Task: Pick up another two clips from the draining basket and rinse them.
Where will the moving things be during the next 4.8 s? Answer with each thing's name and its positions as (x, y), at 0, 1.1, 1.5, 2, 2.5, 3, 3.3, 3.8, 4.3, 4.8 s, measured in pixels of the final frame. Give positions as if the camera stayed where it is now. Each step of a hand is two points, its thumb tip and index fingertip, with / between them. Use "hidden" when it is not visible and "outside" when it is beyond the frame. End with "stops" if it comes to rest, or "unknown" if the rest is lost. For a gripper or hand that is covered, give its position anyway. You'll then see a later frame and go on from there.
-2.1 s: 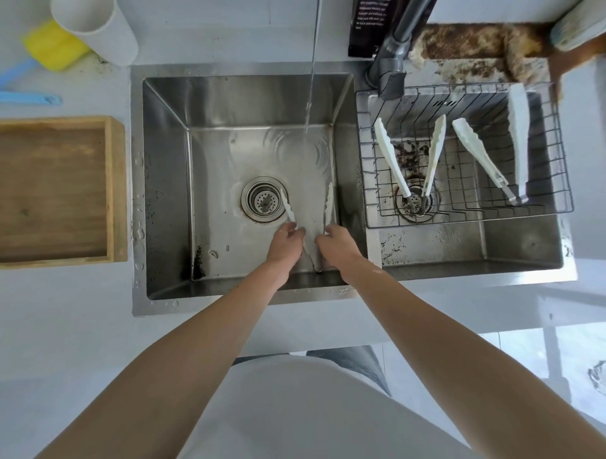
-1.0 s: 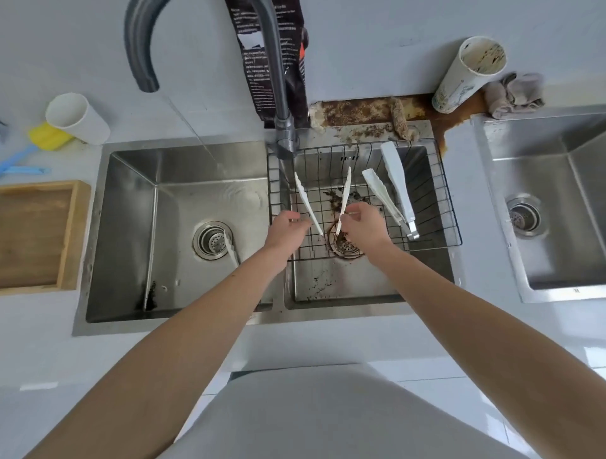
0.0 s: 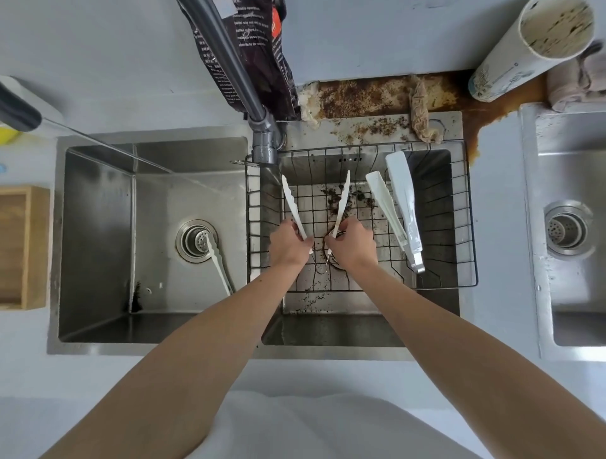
white kitchen tongs: (318, 220) (244, 231) (176, 223) (170, 195) (171, 195) (167, 201) (167, 192) (150, 195) (156, 203) (151, 182)
left hand: (312, 238)/(302, 232) (245, 254)/(249, 248) (167, 217)/(177, 220) (158, 171)/(171, 175) (152, 151)/(170, 156) (142, 130)/(161, 135) (153, 152)/(174, 162) (118, 131)/(137, 141) (139, 145)/(149, 160) (148, 148)/(158, 168)
right hand: (329, 237)/(341, 232) (242, 275)/(251, 286) (161, 274)/(166, 288) (147, 248)/(149, 255) (148, 252)/(144, 260) (139, 254)/(137, 261) (145, 246)/(139, 253) (141, 252)/(131, 259) (139, 256)/(126, 266) (137, 237)/(119, 250)

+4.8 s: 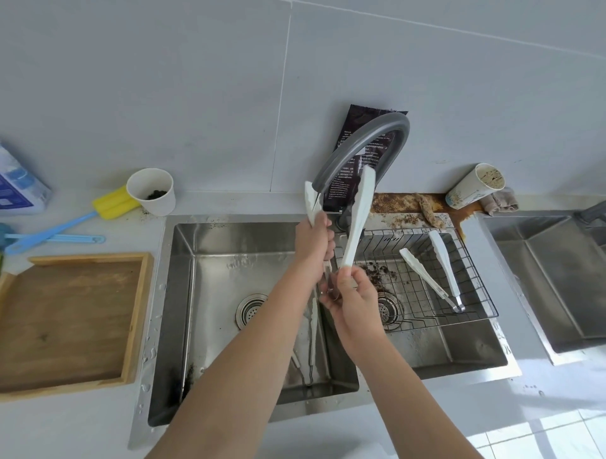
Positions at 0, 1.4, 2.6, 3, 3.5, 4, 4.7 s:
white kitchen tongs: (339, 233) (333, 239) (342, 231) (338, 221) (341, 234) (349, 239) (333, 244)
left hand: (326, 214)/(333, 226) (306, 199)/(315, 204) (329, 219)/(336, 222) (317, 208)/(325, 212) (316, 196)/(322, 199) (341, 183)/(333, 194) (310, 207)/(325, 212)
right hand: (342, 266)/(333, 274) (335, 273)/(326, 280) (345, 263)/(336, 274) (343, 258)/(333, 268) (356, 263)/(342, 274) (370, 263)/(348, 271) (346, 283)/(338, 295)

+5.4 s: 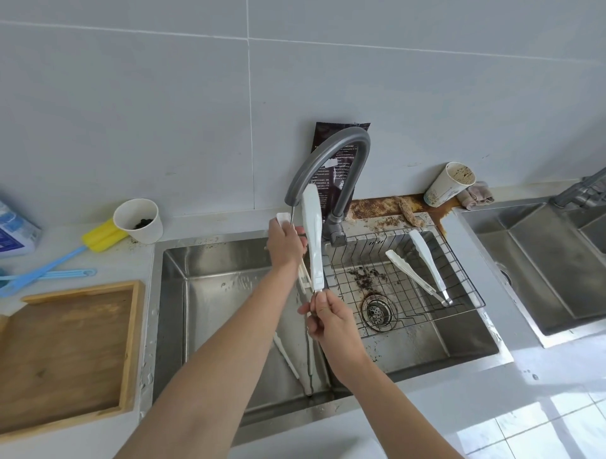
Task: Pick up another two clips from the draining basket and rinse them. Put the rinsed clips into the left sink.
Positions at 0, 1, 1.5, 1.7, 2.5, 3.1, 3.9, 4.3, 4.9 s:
white kitchen tongs: (308, 248) (313, 234) (314, 234) (316, 231) (303, 295) (302, 317) (289, 317) (291, 329) (294, 334)
left hand: (284, 223)/(291, 225) (294, 217)/(301, 222) (296, 220)/(301, 222) (293, 225)/(298, 227) (278, 263)/(277, 259) (292, 324)/(285, 303) (275, 319)/(258, 291) (278, 326)/(265, 305) (281, 330)/(277, 319)
right hand: (317, 293)/(309, 311) (321, 277)/(313, 293) (321, 278)/(312, 293) (318, 279)/(309, 293) (318, 295)/(318, 298) (320, 327)/(319, 307) (299, 326)/(299, 312) (302, 331)/(303, 327) (304, 335)/(305, 336)

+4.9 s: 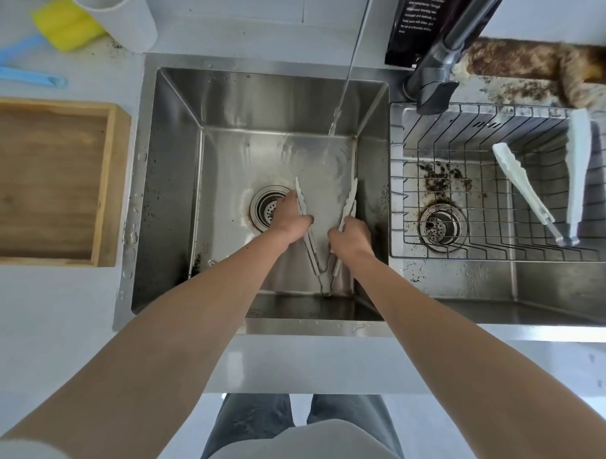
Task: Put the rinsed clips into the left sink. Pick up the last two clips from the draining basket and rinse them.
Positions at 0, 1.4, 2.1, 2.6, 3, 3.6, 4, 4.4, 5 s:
white kitchen tongs: (551, 185) (551, 185) (552, 170) (586, 158) outside (470, 127) (412, 131) (446, 70) (428, 24)
left hand: (309, 219)/(307, 205) (569, 206)/(537, 204) (567, 188)/(550, 188) (601, 172)/outside (565, 177)/(533, 170) (422, 141)/(427, 131) (376, 138)/(382, 132) (405, 80)/(434, 67) (374, 26)/(378, 36)
right hand: (337, 232)/(337, 234) outside (567, 216)/(559, 208) (596, 209)/(591, 213) outside (511, 206)/(494, 200) (440, 208)/(412, 217) (470, 168)/(449, 189) (443, 128)/(434, 147)

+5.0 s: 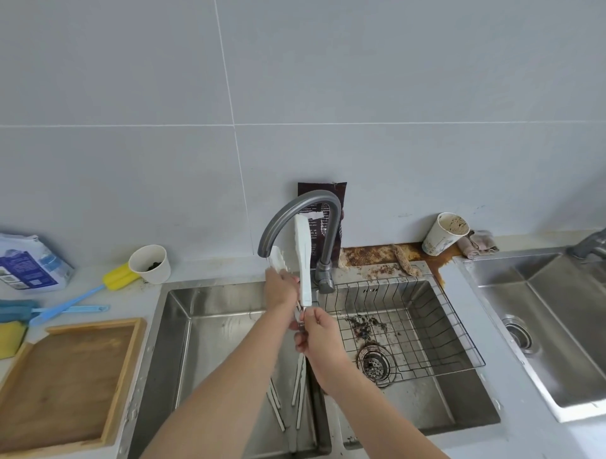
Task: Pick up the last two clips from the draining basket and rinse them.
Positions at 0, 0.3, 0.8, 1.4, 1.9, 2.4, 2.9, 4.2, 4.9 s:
white kitchen tongs: (296, 270) (292, 271) (295, 268) (293, 283) (297, 279) (301, 273) (313, 261) (304, 262) (292, 275)
left hand: (277, 269)/(281, 272) (269, 259)/(272, 263) (273, 262)/(281, 269) (272, 262)/(277, 268) (275, 267)/(280, 270) (282, 256)/(287, 259) (295, 258)/(303, 265) (282, 261)/(285, 263) (264, 268)/(262, 261)
right hand: (306, 313)/(299, 323) (302, 311)/(292, 320) (302, 306)/(292, 316) (302, 326)/(292, 334) (300, 327)/(289, 335) (308, 315)/(299, 322) (317, 302)/(307, 309) (308, 309)/(297, 315) (306, 310)/(296, 323)

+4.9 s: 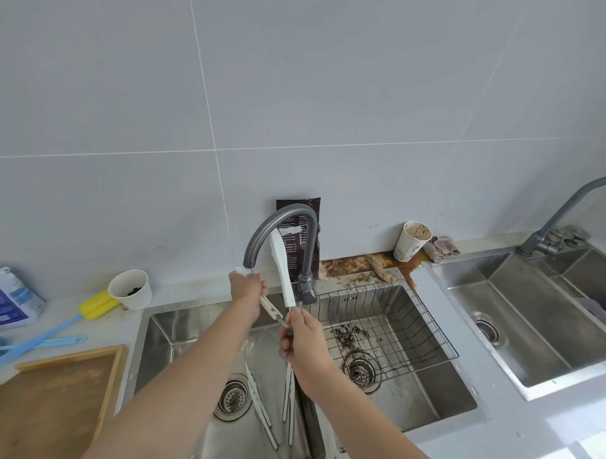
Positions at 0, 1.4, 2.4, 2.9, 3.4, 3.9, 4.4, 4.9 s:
white kitchen tongs: (276, 284) (276, 295) (284, 305) (276, 291) (278, 279) (284, 272) (284, 272) (284, 282)
left hand: (249, 281)/(247, 274) (262, 264)/(269, 274) (265, 279)/(261, 283) (257, 282)/(263, 284) (259, 275)/(263, 277) (269, 271)/(273, 277) (269, 272)/(276, 278) (263, 275)/(269, 277)
right hand: (292, 314)/(284, 325) (288, 311)/(286, 328) (290, 321)/(293, 316) (282, 326)/(277, 337) (285, 314)/(279, 324) (291, 312)/(286, 324) (290, 314)/(285, 325) (291, 322)/(284, 332)

